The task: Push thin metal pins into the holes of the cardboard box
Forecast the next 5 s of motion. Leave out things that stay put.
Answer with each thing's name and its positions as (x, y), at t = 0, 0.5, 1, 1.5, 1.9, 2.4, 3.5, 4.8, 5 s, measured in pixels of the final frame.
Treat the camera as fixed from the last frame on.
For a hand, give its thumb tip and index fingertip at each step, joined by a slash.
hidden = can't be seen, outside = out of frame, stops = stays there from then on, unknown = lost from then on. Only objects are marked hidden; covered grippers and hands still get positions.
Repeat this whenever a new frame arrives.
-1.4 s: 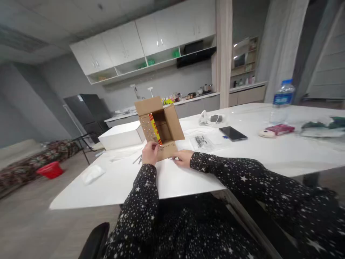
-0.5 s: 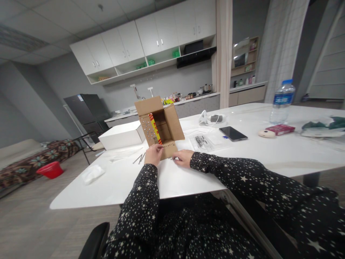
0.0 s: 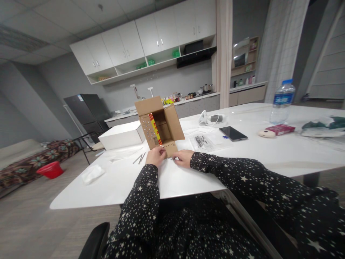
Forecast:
thin metal pin: hidden hidden hidden hidden (169, 155) (161, 145) (161, 146) (164, 148) (164, 148)
left hand: (164, 152)/(165, 151) (163, 152)/(164, 148) (167, 155)/(168, 156) (170, 158)/(170, 159) (169, 155)/(169, 157) (162, 146)/(162, 146) (162, 146)/(162, 146) (164, 151)/(166, 148) (164, 152)/(165, 148)

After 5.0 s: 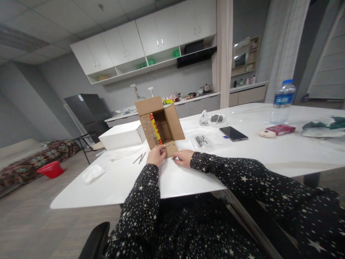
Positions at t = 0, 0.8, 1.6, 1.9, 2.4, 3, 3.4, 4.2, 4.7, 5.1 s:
thin metal pin: hidden hidden hidden hidden hidden (171, 157) (171, 158) (163, 145) stops
left hand: (165, 152)/(166, 148) (164, 152)/(166, 148) (171, 159)/(172, 159) (171, 159)/(172, 159) (170, 160)/(170, 160) (171, 159)/(169, 160) (171, 159)/(170, 160) (164, 148)/(164, 147) (162, 147)/(162, 146) (162, 146)/(162, 145)

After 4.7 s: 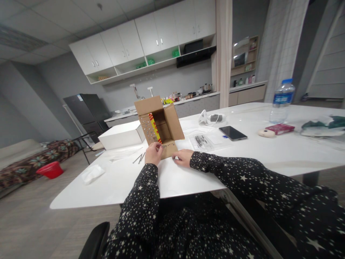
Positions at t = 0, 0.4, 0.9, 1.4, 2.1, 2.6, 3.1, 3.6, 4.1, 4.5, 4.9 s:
left hand: (162, 147)/(162, 146) (162, 146)/(162, 145) (162, 145)/(162, 145) (163, 145)/(164, 144) (166, 151)/(167, 147) (172, 155)/(172, 155) (173, 156)/(172, 157) (172, 156)/(171, 158) (166, 148)/(166, 148) (163, 146)/(163, 144) (162, 144)/(162, 144)

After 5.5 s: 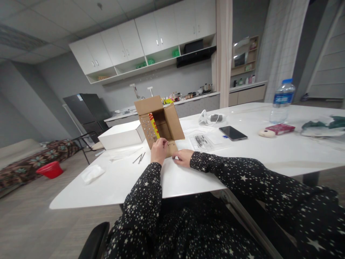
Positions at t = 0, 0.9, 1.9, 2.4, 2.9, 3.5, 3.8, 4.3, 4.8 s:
thin metal pin: (166, 143) (159, 146) (156, 150) (157, 150) (156, 150) (157, 149) (157, 150) hidden hidden
left hand: (167, 142)/(167, 142) (159, 147)/(160, 144) (155, 152)/(156, 150) (156, 153)/(158, 150) (156, 152)/(156, 150) (157, 151)/(156, 149) (158, 152)/(157, 150) (156, 150)/(155, 148) (157, 149)/(157, 149)

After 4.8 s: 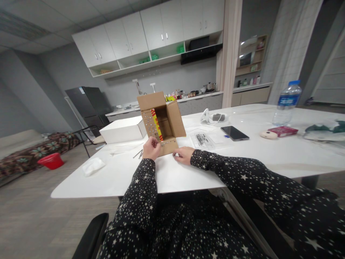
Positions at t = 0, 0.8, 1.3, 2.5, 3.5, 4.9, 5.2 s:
thin metal pin: hidden hidden (171, 152) (159, 143) stops
left hand: (159, 144)/(158, 144) (168, 153)/(170, 152) (170, 154)/(171, 153) (160, 146)/(159, 143) stops

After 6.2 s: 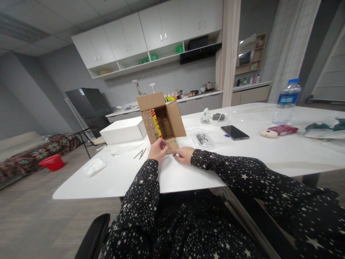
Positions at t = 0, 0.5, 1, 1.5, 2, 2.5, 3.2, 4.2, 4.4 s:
thin metal pin: hidden hidden hidden (173, 153) (173, 153) (162, 144) stops
left hand: (167, 146)/(166, 145) (170, 152)/(170, 151) (172, 153)/(172, 153) (173, 153)/(173, 154) (173, 153)/(173, 154) (164, 146)/(163, 144) stops

